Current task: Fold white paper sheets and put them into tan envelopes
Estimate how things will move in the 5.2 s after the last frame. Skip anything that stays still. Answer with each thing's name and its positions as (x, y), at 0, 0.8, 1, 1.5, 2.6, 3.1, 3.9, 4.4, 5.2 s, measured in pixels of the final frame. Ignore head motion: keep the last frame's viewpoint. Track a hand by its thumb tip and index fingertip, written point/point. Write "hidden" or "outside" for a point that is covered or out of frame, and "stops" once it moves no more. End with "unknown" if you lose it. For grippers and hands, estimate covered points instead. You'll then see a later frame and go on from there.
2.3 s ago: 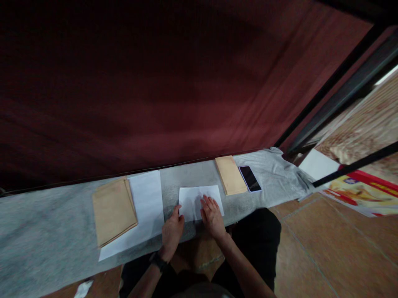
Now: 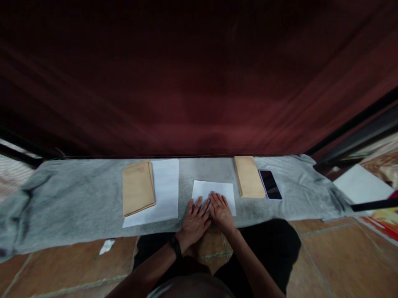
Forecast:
left hand: (210, 221)/(213, 210) (212, 200)/(217, 189) (213, 197)/(217, 185) (210, 206)/(215, 196) (209, 205)/(213, 196) (208, 195)/(210, 185) (197, 193)/(198, 192) (194, 193)/(197, 188) (185, 204)/(198, 196)
right hand: (212, 206)/(209, 196) (217, 220)/(211, 210) (216, 220)/(211, 210) (217, 220)/(212, 211) (212, 221)/(209, 208) (218, 216)/(215, 204) (232, 200)/(232, 202) (235, 194)/(231, 187) (228, 219)/(220, 206)

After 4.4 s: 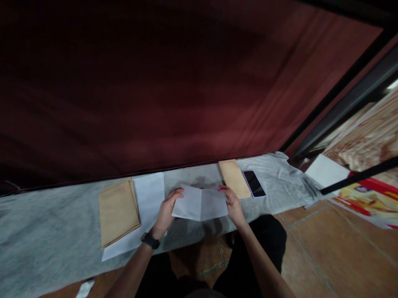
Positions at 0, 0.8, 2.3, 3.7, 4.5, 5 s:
left hand: (181, 206)/(184, 200) (174, 219)/(187, 208) (181, 207)/(182, 208) (193, 230)/(196, 212) (183, 223)/(186, 219) (184, 215)/(185, 216)
right hand: (222, 199)/(217, 193) (219, 226)/(210, 214) (203, 232)/(202, 214) (209, 231)/(200, 220) (211, 220)/(206, 219) (211, 212)/(208, 216)

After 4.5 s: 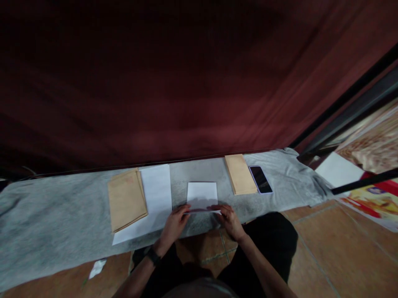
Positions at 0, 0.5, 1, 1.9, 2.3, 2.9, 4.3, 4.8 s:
left hand: (188, 214)/(191, 210) (189, 207)/(191, 208) (188, 200)/(187, 200) (188, 198)/(187, 199) (188, 197)/(187, 198) (189, 198)/(187, 196) (199, 202)/(195, 190) (192, 203)/(191, 192)
right hand: (216, 213)/(211, 211) (216, 205)/(214, 209) (215, 198)/(216, 200) (217, 198)/(219, 192) (206, 200)/(206, 190) (202, 202)/(206, 190) (207, 208)/(209, 196) (207, 208)/(210, 195)

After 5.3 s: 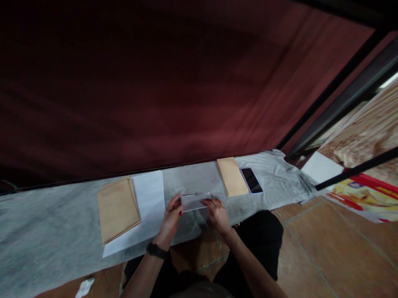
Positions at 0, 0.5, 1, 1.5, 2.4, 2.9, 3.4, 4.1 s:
left hand: (184, 206)/(181, 196) (189, 204)/(187, 207) (187, 208)/(185, 204) (198, 204)/(196, 193) (195, 206)/(195, 194) (196, 206)/(195, 193) (197, 206)/(195, 193) (193, 206)/(190, 194)
right hand: (208, 207)/(201, 202) (209, 192)/(207, 186) (198, 210)/(197, 198) (200, 209)/(199, 197) (199, 206)/(197, 199) unknown

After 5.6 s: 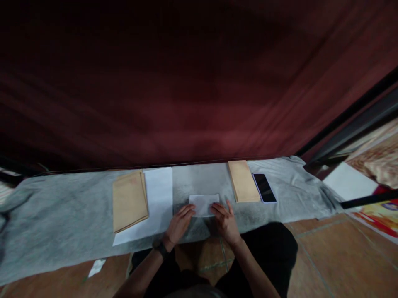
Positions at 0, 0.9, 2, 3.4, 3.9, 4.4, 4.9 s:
left hand: (190, 215)/(197, 216) (201, 215)/(197, 200) (201, 215)/(196, 200) (205, 224)/(208, 209) (203, 224)/(201, 207) (194, 220)/(200, 209) (194, 213)/(196, 213)
right hand: (219, 216)/(209, 209) (210, 213)/(214, 200) (209, 212)/(210, 199) (213, 214)/(213, 201) (211, 217)/(213, 204) (211, 217)/(213, 203) (216, 218)/(213, 213)

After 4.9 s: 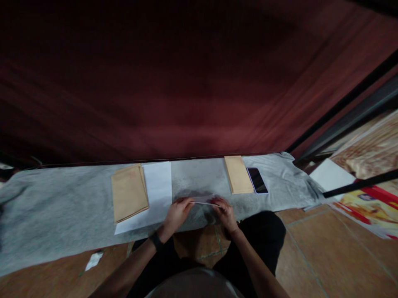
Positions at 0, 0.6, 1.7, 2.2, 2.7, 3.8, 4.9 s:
folded white paper sheet: (203, 203) (201, 195) (201, 192) stops
left hand: (192, 203)/(195, 203) (192, 197)/(189, 200) (202, 196)/(200, 187) (196, 199)/(193, 187) (201, 196)/(201, 186) (195, 205)/(191, 192) (192, 185)/(194, 185)
right hand: (213, 207)/(210, 203) (212, 193)/(214, 184) (203, 198)/(202, 187) (204, 197)/(207, 187) (207, 197)/(210, 187) (205, 195)/(207, 185) (207, 195)/(208, 184)

